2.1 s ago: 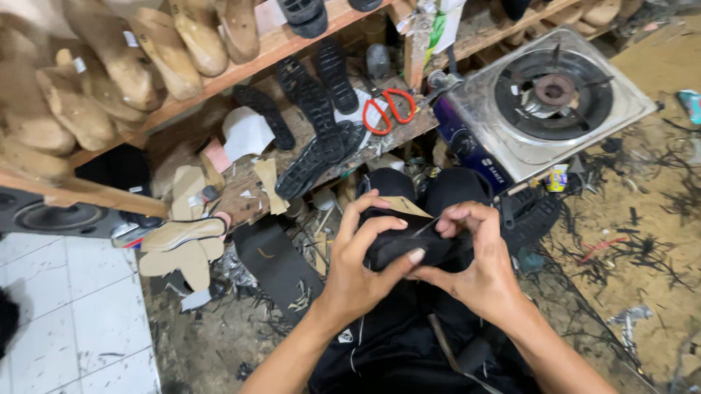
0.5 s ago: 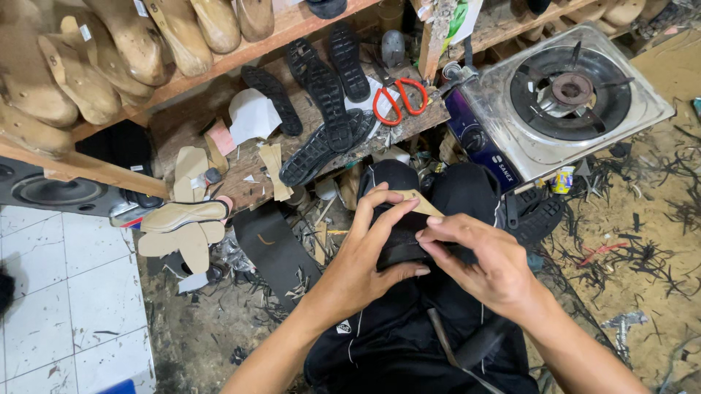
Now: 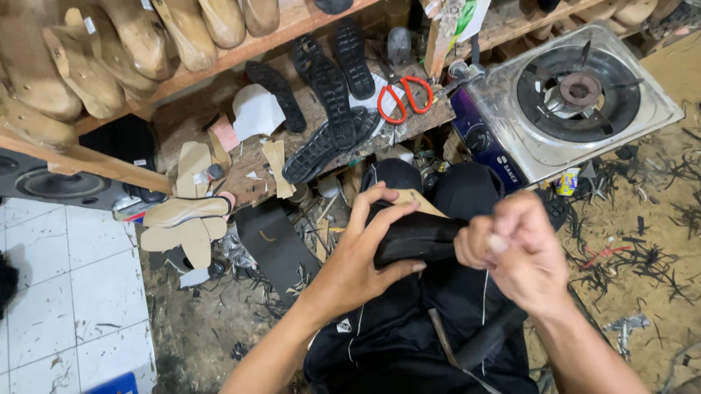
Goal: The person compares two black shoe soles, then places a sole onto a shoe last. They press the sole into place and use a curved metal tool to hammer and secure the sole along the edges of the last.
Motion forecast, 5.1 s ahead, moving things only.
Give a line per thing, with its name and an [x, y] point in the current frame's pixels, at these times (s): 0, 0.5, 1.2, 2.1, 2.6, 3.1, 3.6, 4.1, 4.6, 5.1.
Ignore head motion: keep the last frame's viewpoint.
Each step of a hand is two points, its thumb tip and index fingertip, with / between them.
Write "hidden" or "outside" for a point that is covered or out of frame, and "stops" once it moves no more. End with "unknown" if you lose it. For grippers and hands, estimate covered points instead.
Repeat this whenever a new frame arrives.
black shoe with sole on wooden last: [422, 232] [413, 226] [406, 230] [420, 222] [426, 224] [408, 226] [409, 224] [413, 225] [464, 192] [439, 209]
left hand: [420, 271]/[414, 209] [413, 247]/[402, 210] [407, 250]/[393, 222] [421, 242]/[418, 208] [427, 242]/[431, 209] [459, 239]/[454, 209] [476, 236]/[471, 202] [475, 234]/[473, 206] [476, 208]/[468, 167] [440, 229]/[434, 190]
right hand: [492, 246]/[504, 231] [420, 251]/[438, 194] [413, 242]/[433, 179] [451, 236]/[456, 225] [461, 240]/[476, 218] [471, 239]/[479, 224] [480, 236]/[495, 207] [479, 238]/[499, 181] [484, 216]/[531, 152] [447, 225]/[471, 196]

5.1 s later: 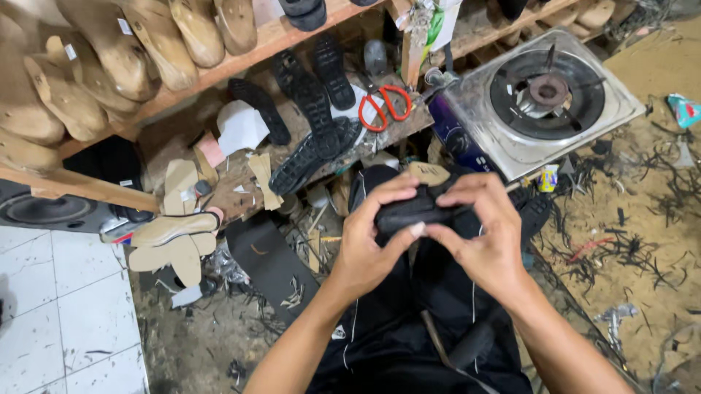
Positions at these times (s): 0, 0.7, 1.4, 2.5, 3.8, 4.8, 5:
black shoe with sole on wooden last: [418, 210] [420, 212] [405, 215] [405, 209] [400, 214] [397, 206] [398, 214]
left hand: [420, 229]/[412, 192] [426, 242]/[425, 211] [402, 242]/[393, 212] [436, 229]/[421, 210] [437, 228]/[426, 212] [436, 216]/[423, 185] [407, 234]/[397, 213]
right hand: [427, 226]/[447, 196] [428, 234]/[455, 207] [408, 236]/[423, 211] [450, 225]/[454, 201] [451, 229]/[450, 205] [443, 217]/[433, 171] [433, 229]/[429, 203]

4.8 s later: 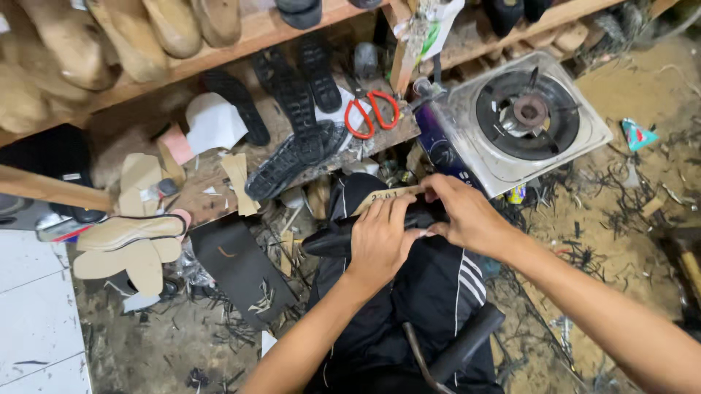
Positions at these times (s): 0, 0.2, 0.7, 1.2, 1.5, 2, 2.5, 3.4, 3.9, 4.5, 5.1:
black shoe with sole on wooden last: [383, 219] [385, 227] [383, 225] [384, 222] [380, 227] [382, 225] [376, 228] [377, 228] [380, 234] [370, 233] [384, 239]
left hand: [423, 232]/[413, 200] [393, 248]/[384, 227] [397, 242]/[384, 235] [396, 239]/[385, 227] [374, 250]/[364, 236] [375, 246]/[363, 237] [357, 253]/[348, 241] [354, 258]/[344, 226] [353, 261]/[351, 235] [334, 237]/[316, 208] [393, 266]/[374, 210]
right hand: [428, 232]/[422, 186] [419, 244]/[418, 219] [410, 236]/[415, 224] [404, 228]/[417, 200] [394, 246]/[396, 227] [387, 240]/[397, 220] [372, 252]/[375, 234] [369, 262]/[364, 222] [365, 259]/[365, 228] [402, 269]/[391, 203] [392, 313]/[400, 243]

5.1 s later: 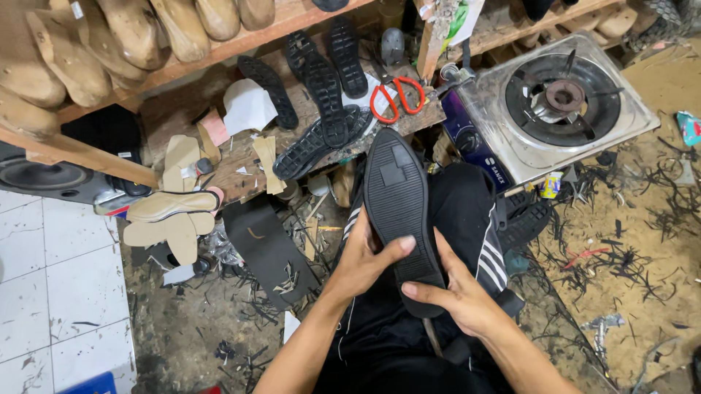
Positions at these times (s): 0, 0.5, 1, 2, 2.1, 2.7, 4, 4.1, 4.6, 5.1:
black shoe with sole on wooden last: [403, 219] [408, 224] [420, 267] [422, 295] [420, 292] [400, 287] [416, 298] stops
curved metal hammer with black handle: [455, 350] [455, 350] [455, 350] [455, 350] [455, 350] [464, 353] [499, 291] [501, 290] [495, 284] [496, 271]
left hand: [410, 243]/[394, 190] [390, 208]/[385, 171] [413, 256]/[394, 223] [414, 264]/[419, 247] [408, 263]/[413, 243] [383, 219]/[399, 195] [427, 208]/[448, 242] stops
right hand: [408, 290]/[420, 226] [417, 292]/[417, 238] [422, 255]/[424, 230] [434, 260]/[425, 241] [427, 270]/[436, 233] [479, 356]/[447, 339] [473, 291]/[466, 281] [475, 292]/[468, 283] [469, 283]/[464, 270] [475, 269]/[469, 266]

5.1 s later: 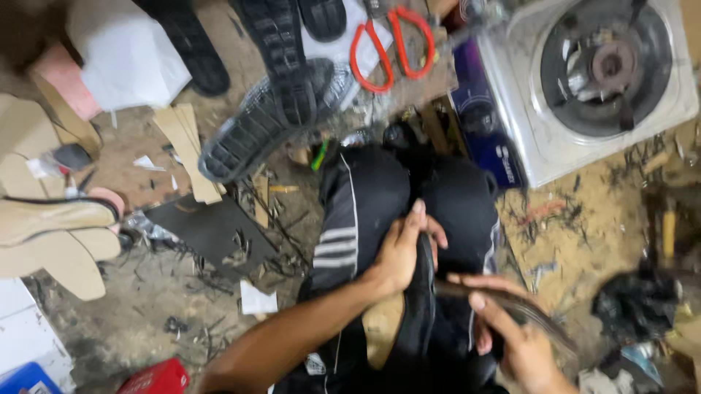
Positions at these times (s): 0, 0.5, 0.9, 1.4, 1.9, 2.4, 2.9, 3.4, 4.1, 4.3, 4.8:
black shoe with sole on wooden last: [403, 312] [405, 314] [405, 315] [406, 326] [485, 332] [463, 343] [450, 333] [426, 296] [419, 279] [420, 279] [415, 271]
curved metal hammer with black handle: [502, 304] [501, 270] [497, 250] [518, 275] outside outside outside outside outside outside outside
left hand: [413, 203]/[440, 244] [415, 209]/[442, 248] [415, 211]/[442, 248] [419, 205]/[454, 230] [546, 288]/[563, 293] [537, 346]/[533, 340] [498, 350]/[514, 349] [437, 307]/[418, 259] [435, 303]/[423, 274] [434, 303]/[422, 273] [434, 309]/[402, 268]
right hand: [476, 295]/[464, 281] [471, 268]/[459, 255] [465, 252]/[457, 238] [490, 263]/[472, 241] [551, 386]/[552, 348] outside/[532, 370] outside/[529, 377] outside/[503, 363] [499, 381]/[490, 357] [504, 384]/[496, 360] [491, 378]/[488, 357]

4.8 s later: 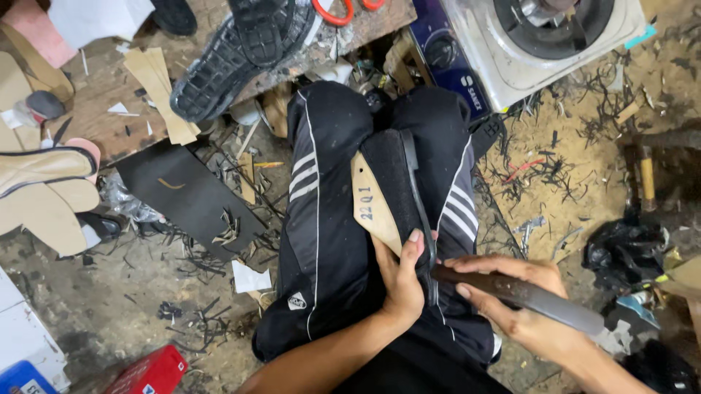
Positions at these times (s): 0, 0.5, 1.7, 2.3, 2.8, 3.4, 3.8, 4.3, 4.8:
black shoe with sole on wooden last: [394, 208] [395, 211] [394, 217] [391, 241] [397, 239] [400, 230] [402, 228] [406, 224] [395, 232]
curved metal hammer with black handle: [513, 292] [509, 276] [479, 193] [479, 240] [479, 236] [485, 224] [487, 217] [496, 196] [488, 180]
left hand: [414, 238]/[382, 211] [417, 242]/[384, 213] [418, 247]/[390, 221] [386, 211]/[377, 177] [408, 185]/[406, 174] [412, 186]/[409, 172] [414, 190]/[412, 176] [418, 195]/[413, 182] [405, 172]/[407, 167]
right hand: [471, 290]/[467, 270] [474, 279]/[469, 261] [445, 191]/[442, 183] [470, 231]/[449, 220] [467, 227]/[452, 214] [470, 224]/[457, 214] [475, 217]/[463, 208] [477, 200]/[464, 195] [466, 177]/[444, 171]

